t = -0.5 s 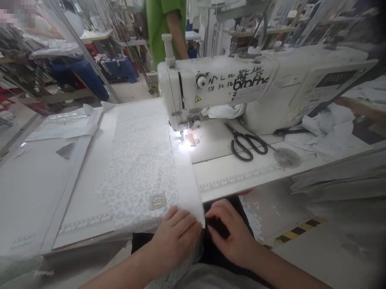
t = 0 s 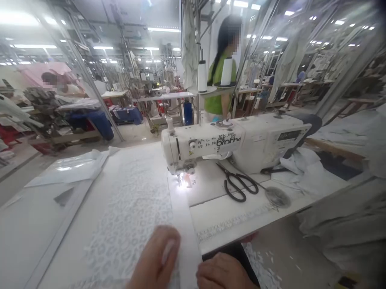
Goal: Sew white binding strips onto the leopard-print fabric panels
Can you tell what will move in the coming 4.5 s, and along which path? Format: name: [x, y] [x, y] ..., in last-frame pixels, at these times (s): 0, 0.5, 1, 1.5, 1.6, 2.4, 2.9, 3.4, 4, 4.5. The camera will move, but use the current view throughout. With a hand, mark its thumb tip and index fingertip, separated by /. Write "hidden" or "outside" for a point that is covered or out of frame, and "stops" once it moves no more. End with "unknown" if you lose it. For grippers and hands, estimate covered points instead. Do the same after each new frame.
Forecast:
leopard-print fabric panel with white binding and label: [139, 217] [143, 218] [148, 197] [147, 183] [147, 183] [145, 184] [146, 178] [144, 178] [129, 194] [110, 213]
left hand: [175, 241]/[181, 238] [183, 239]/[187, 220] [181, 220]/[187, 208] [178, 198]/[181, 189] [178, 197]/[183, 192] [178, 201]/[186, 194] [176, 190]/[183, 184] [175, 190]/[182, 185] unknown
right hand: [203, 285]/[198, 287] [204, 277]/[196, 282] [191, 223]/[193, 233] [188, 194]/[189, 203] [187, 192]/[188, 200] [189, 199]/[184, 196] [187, 198]/[184, 188] [189, 195]/[188, 193] [177, 210]/[170, 210] outside/[133, 248]

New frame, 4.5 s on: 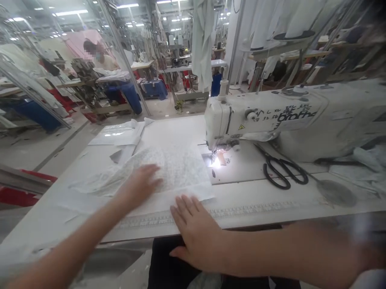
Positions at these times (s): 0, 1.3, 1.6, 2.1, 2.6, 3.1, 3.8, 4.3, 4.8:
leopard-print fabric panel with white binding and label: [154, 173] [161, 159] [161, 159] [161, 159] [161, 159] [155, 156] [146, 154] [145, 172] [148, 184]
black scissors: [279, 167] [279, 167] [279, 167] [279, 167] [279, 167] [274, 164] [282, 170] [229, 188] [234, 210]
left hand: [177, 181]/[177, 170] [208, 167]/[214, 163] [207, 166]/[213, 161] [207, 165]/[213, 161] [208, 170]/[216, 167] [207, 157]/[212, 157] [212, 153]/[214, 148] [193, 170]/[193, 173] [208, 194]/[206, 198]
right hand: [171, 244]/[173, 203] [220, 184]/[217, 167] [220, 181]/[216, 164] [220, 179]/[216, 163] [223, 186]/[218, 169] [268, 170]/[269, 163] [285, 174]/[287, 177] [231, 206]/[239, 195] [230, 219]/[248, 223]

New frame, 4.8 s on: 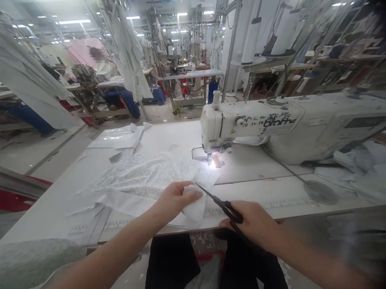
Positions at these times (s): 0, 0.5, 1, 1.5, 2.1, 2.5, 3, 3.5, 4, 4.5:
leopard-print fabric panel with white binding and label: [148, 183] [153, 184] [151, 185] [149, 189] [153, 187] [153, 186] [148, 215] outside outside outside
black scissors: [228, 209] [233, 200] [223, 193] [228, 207] [249, 199] [276, 170] stops
left hand: [203, 192]/[201, 196] [201, 194]/[203, 193] [208, 202]/[204, 200] [201, 201]/[198, 200] [198, 212]/[201, 205] [192, 213]/[198, 196] [212, 266]/[234, 265] unknown
right hand: [224, 217]/[240, 219] [234, 213]/[241, 204] [212, 197]/[218, 192] [230, 225]/[241, 213] [246, 207]/[260, 205] [248, 190]/[244, 181] [227, 275]/[234, 271] unknown

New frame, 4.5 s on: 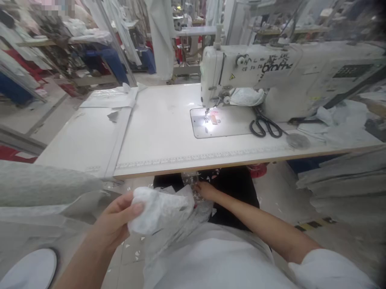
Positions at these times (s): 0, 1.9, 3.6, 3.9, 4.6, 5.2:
leopard-print fabric panel: hidden hidden hidden hidden [135, 235] [158, 217]
right hand: [190, 188]/[191, 192] [293, 103]/[293, 102] unknown

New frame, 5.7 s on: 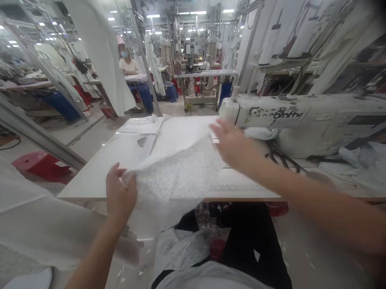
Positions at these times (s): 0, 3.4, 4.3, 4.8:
leopard-print fabric panel: [175, 178] [228, 164] stops
white binding strip: hidden [282, 231] [260, 218] [257, 213]
left hand: [138, 176]/[131, 169] [255, 221]/[255, 211] [238, 210]/[239, 210] [235, 201]/[234, 202]
right hand: [213, 156]/[210, 164] [306, 237]/[299, 247] [284, 236]/[281, 238] [280, 219]/[282, 228]

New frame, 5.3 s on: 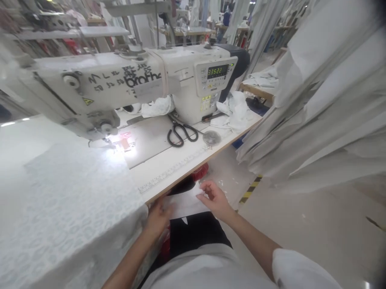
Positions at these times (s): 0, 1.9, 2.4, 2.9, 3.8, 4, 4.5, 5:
leopard-print fabric panel: [75, 205] [68, 227] [66, 229] [56, 230] [49, 229] [42, 227] [45, 223] [52, 216]
white binding strip: [184, 204] [127, 203] [126, 202] [128, 200] [133, 203] [127, 199] [129, 195] [127, 193]

